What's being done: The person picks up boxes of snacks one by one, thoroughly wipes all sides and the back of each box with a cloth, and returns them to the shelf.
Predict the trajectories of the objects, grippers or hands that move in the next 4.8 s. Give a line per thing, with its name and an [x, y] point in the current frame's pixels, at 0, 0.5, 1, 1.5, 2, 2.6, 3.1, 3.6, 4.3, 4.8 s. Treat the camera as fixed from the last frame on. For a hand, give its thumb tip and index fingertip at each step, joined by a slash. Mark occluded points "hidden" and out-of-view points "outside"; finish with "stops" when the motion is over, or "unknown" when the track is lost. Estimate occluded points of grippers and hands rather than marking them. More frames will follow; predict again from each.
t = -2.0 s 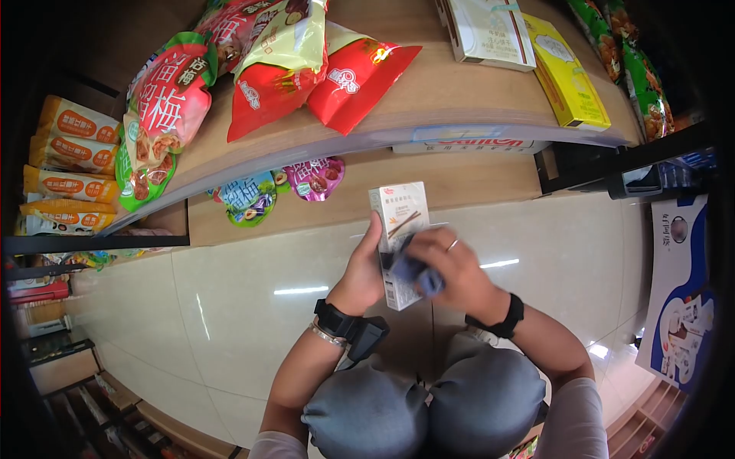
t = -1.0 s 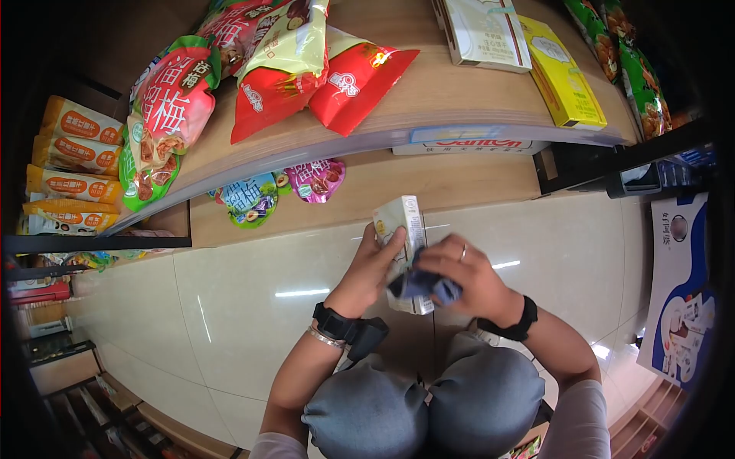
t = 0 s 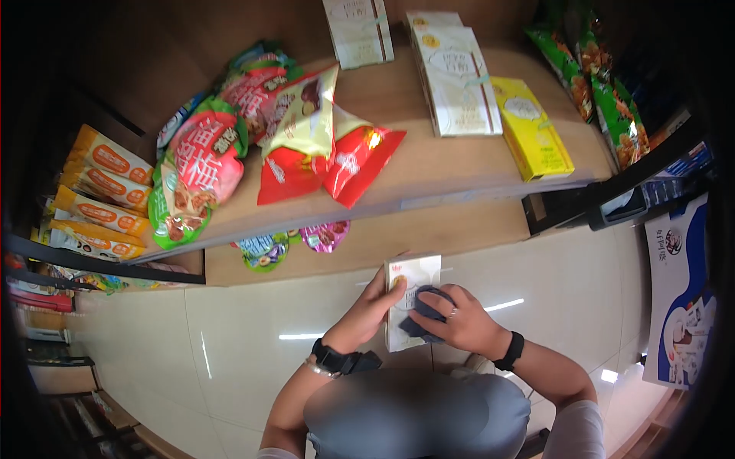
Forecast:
blue-gray cloth: [426, 313] [495, 267] [491, 71] [415, 24] [391, 29] [379, 33] [397, 41] [510, 124] [534, 224] [497, 290]
white Pejoy snack box: [411, 301] [405, 262] [403, 60] [374, 59] [367, 56] [366, 59] [364, 59] [368, 48] stops
white Pejoy snack box: [458, 80] [458, 80] [458, 80] [458, 80] [458, 80] [458, 80] [458, 80] [447, 102] [447, 142] [435, 298]
left hand: [405, 280]/[410, 256] [370, 258]/[384, 195] [384, 69]/[363, 54] [369, 49]/[352, 44] [360, 47]/[333, 38] [343, 44]/[325, 31] [340, 37]/[319, 24] [439, 91]/[418, 68] [472, 166]/[459, 138] [425, 328]/[439, 283]
right hand: [437, 325]/[416, 313] [449, 324]/[476, 264] [450, 42]/[474, 40] [402, 25]/[420, 21] [394, 33]/[402, 26] [383, 33]/[390, 28] [388, 28]/[398, 23] [499, 91]/[510, 95] [522, 185]/[522, 171] [502, 273]/[502, 259]

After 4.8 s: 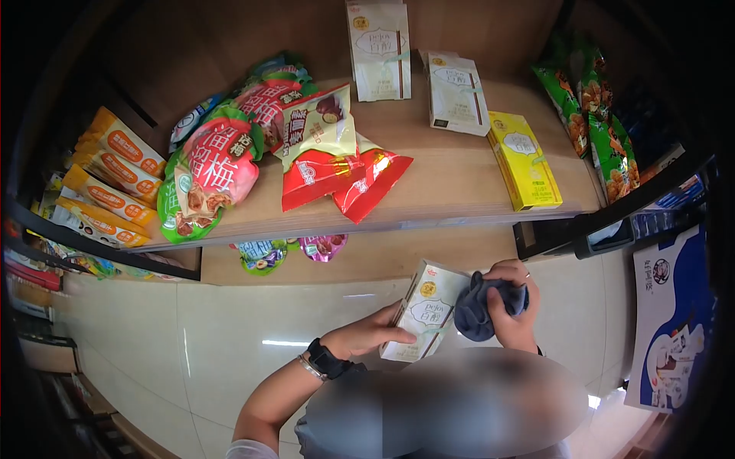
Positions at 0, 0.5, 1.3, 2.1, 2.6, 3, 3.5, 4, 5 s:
blue-gray cloth: [482, 306] [420, 273] [417, 274] [392, 335] [395, 341] [422, 284] [409, 333] [411, 288] [398, 294]
white Pejoy snack box: [424, 312] [406, 304] [401, 306] [388, 293] [387, 290] [394, 309] [383, 298] [398, 317] [394, 319]
left hand: [414, 338]/[429, 298] [400, 326]/[416, 296] [397, 322]/[409, 301] [368, 284]/[400, 284] [367, 283]/[397, 282] [400, 314]/[408, 293] [387, 295]/[388, 285] [400, 321]/[402, 294] [391, 325]/[403, 300]
right hand: [487, 292]/[488, 280] [426, 289]/[419, 261] [424, 287]/[422, 259] [398, 333]/[392, 324] [401, 346]/[387, 329] [413, 289]/[421, 269] [412, 336]/[401, 320] [415, 300]/[404, 277] [410, 309]/[395, 285]

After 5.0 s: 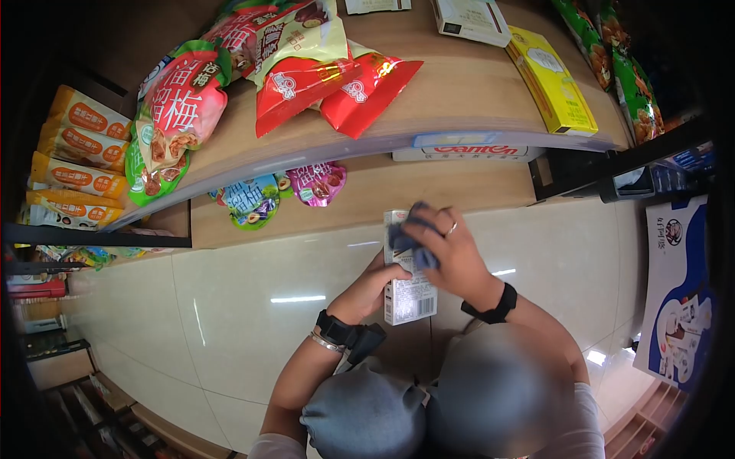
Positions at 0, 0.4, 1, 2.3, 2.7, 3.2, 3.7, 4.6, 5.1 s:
blue-gray cloth: [412, 236] [405, 269] [405, 268] [416, 265] [412, 316] [422, 272] [413, 285] [498, 282] [579, 135]
white Pejoy snack box: [410, 267] [396, 253] [398, 255] [393, 248] [399, 249] [396, 249] [399, 255] [448, 237] [476, 26]
left hand: [405, 275]/[416, 243] [372, 234]/[400, 226] [375, 231]/[408, 230] [364, 221]/[403, 220] [375, 223]/[414, 224] [368, 220]/[408, 221] [386, 230]/[401, 228] [429, 259]/[421, 204] [442, 91]/[414, 38]
right hand: [427, 254]/[408, 225] [423, 281]/[399, 259] [405, 277]/[399, 252] [414, 283]/[405, 248] [416, 325]/[395, 309] [422, 282]/[410, 258] [415, 296]/[399, 272] [480, 282]/[481, 251] [555, 82]/[553, 66]

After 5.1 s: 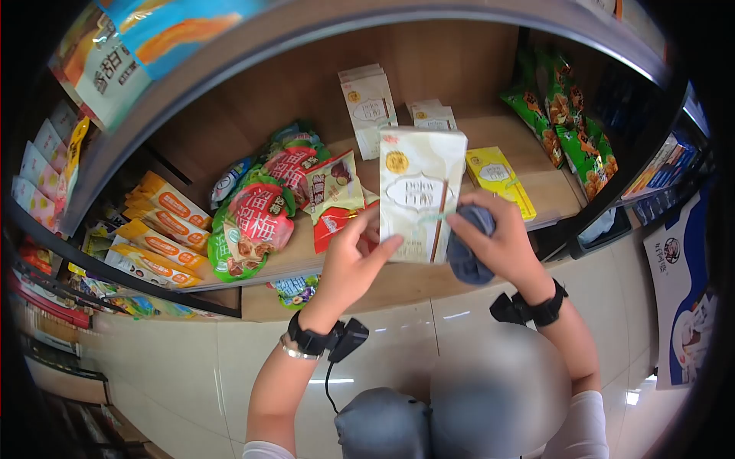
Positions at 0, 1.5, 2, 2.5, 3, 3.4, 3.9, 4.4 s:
blue-gray cloth: [470, 244] [402, 176] [411, 175] [464, 176] [464, 175] [477, 190] [475, 286] [446, 302]
white Pejoy snack box: [419, 196] [374, 127] [373, 126] [377, 133] stops
white Pejoy snack box: [435, 118] [435, 118] [435, 118] [435, 118] [448, 131] [458, 135] [427, 228] [422, 318]
left hand: [400, 239]/[391, 208] [370, 152]/[352, 141] [371, 146]/[346, 128] [436, 165]/[418, 150] [438, 169]/[426, 160] [446, 170]/[434, 159] [439, 263]/[433, 226] [430, 339]/[433, 307]
right hand: [452, 223]/[457, 210] [380, 154]/[398, 143] [389, 146]/[404, 138] [450, 145]/[464, 154] [459, 140]/[465, 155] [479, 155]/[476, 164] [477, 264]/[473, 249] [438, 310]/[445, 287]

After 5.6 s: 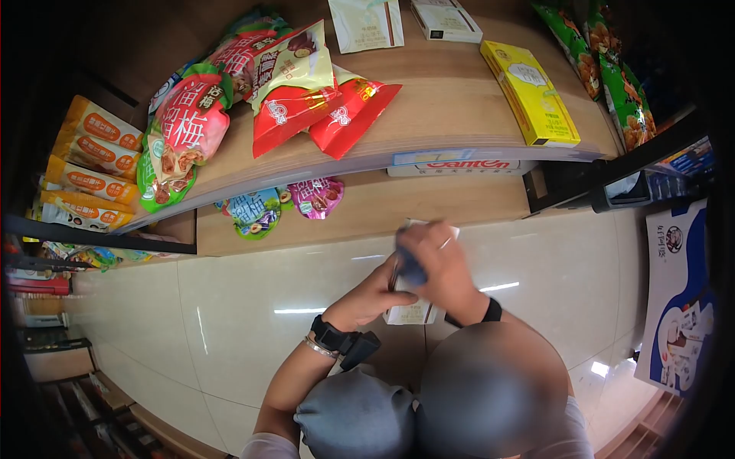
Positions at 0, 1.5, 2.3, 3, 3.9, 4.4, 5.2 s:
blue-gray cloth: [409, 262] [397, 283] [400, 260] [408, 264] [415, 250] [418, 244] [417, 268]
white Pejoy snack box: [420, 273] [385, 240] [386, 245] [389, 262] [399, 261] [399, 265] [387, 248]
left hand: [414, 298]/[417, 256] [356, 231]/[391, 230] [367, 235]/[394, 233] [378, 237]/[397, 238] [401, 266]/[396, 236] [404, 279]/[401, 237] [382, 248]/[386, 227]
right hand: [409, 268]/[402, 239] [399, 294]/[388, 272] [395, 275]/[386, 248] [402, 266]/[398, 243] [409, 262]/[406, 236] [413, 262]/[406, 233] [413, 291]/[402, 259]

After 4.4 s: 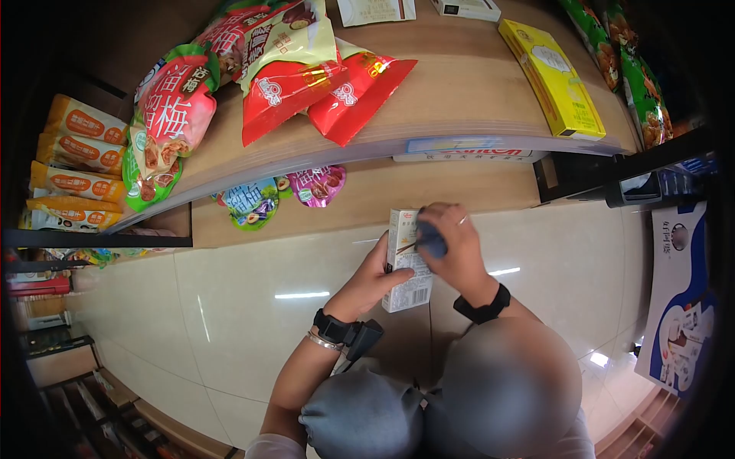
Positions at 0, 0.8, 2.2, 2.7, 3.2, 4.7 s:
blue-gray cloth: [430, 238] [427, 263] [428, 276] [482, 295] [546, 249] [438, 39]
white Pejoy snack box: [409, 260] [396, 242] [406, 253] [431, 261] [480, 115] outside
left hand: [413, 275]/[410, 229] [390, 242]/[393, 218] [399, 243]/[405, 225] [410, 273]/[413, 219] [456, 149]/[404, 51] [388, 11]/outside
right hand: [424, 257]/[417, 226] [422, 287]/[412, 254] [419, 280]/[415, 260] [467, 307]/[464, 270] [514, 235]/[527, 193] [410, 9]/outside

